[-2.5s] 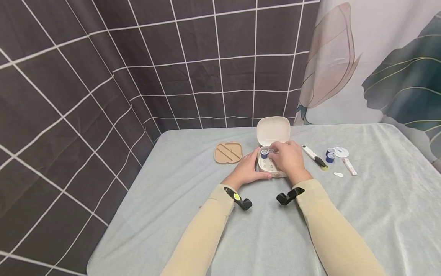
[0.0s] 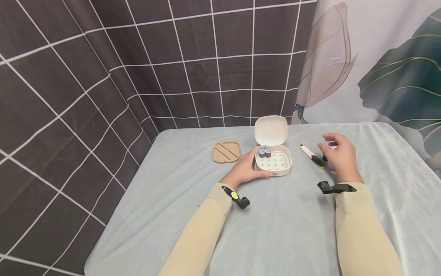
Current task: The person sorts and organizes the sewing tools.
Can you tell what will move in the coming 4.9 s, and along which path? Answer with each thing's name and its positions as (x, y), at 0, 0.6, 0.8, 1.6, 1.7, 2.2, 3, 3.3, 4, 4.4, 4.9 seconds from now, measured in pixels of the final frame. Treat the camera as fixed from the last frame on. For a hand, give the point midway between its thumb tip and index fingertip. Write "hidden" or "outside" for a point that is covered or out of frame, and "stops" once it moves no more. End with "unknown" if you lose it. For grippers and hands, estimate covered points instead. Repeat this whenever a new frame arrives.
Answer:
blue thread spool: hidden (328, 154) (329, 154) (328, 153) (326, 151) (307, 143) (284, 146) (279, 148) (276, 150) stops
right hand: (326, 139) (332, 151) (332, 152) (330, 151) (328, 150) (310, 141) (287, 145) (282, 147) (279, 150) stops

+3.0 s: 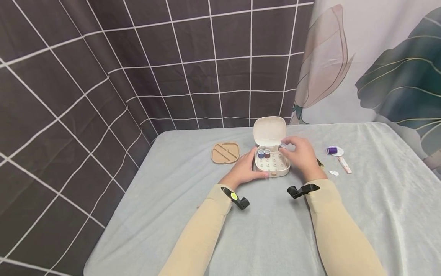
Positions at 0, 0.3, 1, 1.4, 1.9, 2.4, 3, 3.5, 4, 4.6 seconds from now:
blue thread spool: (283, 146) (278, 148) (275, 151) stops
right hand: (285, 145) (280, 147) (278, 151) (277, 152) (278, 153) (283, 147) (318, 140) (335, 142) (340, 144) (339, 149)

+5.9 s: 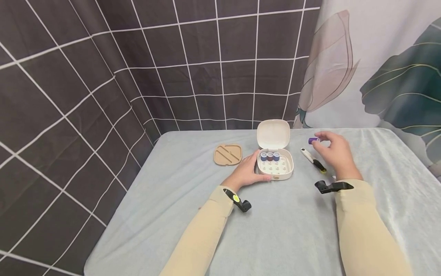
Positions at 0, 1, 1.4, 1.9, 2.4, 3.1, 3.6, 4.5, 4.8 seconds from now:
purple thread spool: (314, 140) (290, 144) (287, 147) (284, 152) (285, 153) stops
right hand: (320, 138) (296, 140) (291, 143) (288, 151) (287, 154) (285, 154) (286, 154) (286, 152) (291, 145)

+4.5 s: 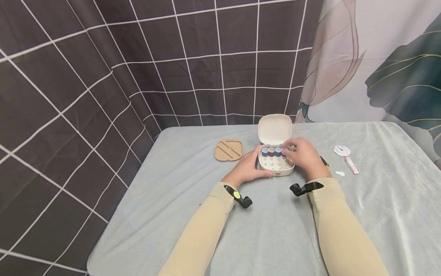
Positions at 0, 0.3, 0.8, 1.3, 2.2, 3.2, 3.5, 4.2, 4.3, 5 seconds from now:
tan insert tray: (229, 150) (229, 150) (229, 150) (229, 150) (230, 151) (232, 151) (232, 151) (232, 152) (233, 152) (254, 153)
left hand: (271, 158) (272, 158) (272, 158) (272, 158) (239, 145) (238, 156) (238, 157) (238, 154) (239, 153) (260, 155)
right hand: (288, 148) (293, 140) (290, 153) (285, 158) stops

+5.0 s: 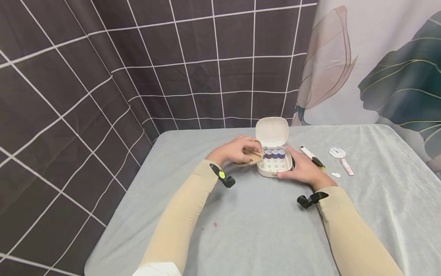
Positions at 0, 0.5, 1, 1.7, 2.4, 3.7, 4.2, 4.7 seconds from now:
tan insert tray: (252, 156) (265, 159) (272, 160) (278, 160) stops
left hand: (257, 158) (271, 162) (278, 164) (286, 165) stops

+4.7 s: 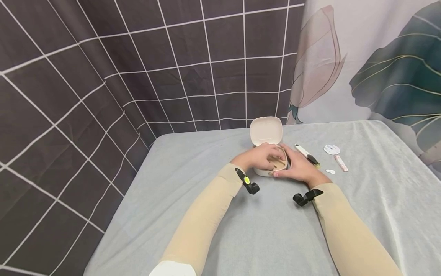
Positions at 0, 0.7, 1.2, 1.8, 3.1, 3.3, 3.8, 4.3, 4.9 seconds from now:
white and black thread snips: (308, 156) (308, 156) (308, 156) (308, 156) (306, 154) (306, 154) (303, 151) (298, 148) (287, 147)
left hand: (281, 165) (265, 152) (260, 155) (263, 158) stops
right hand: (280, 158) (279, 158) (279, 158) (279, 158) (309, 148) (309, 148) (307, 146) (301, 143) (290, 143)

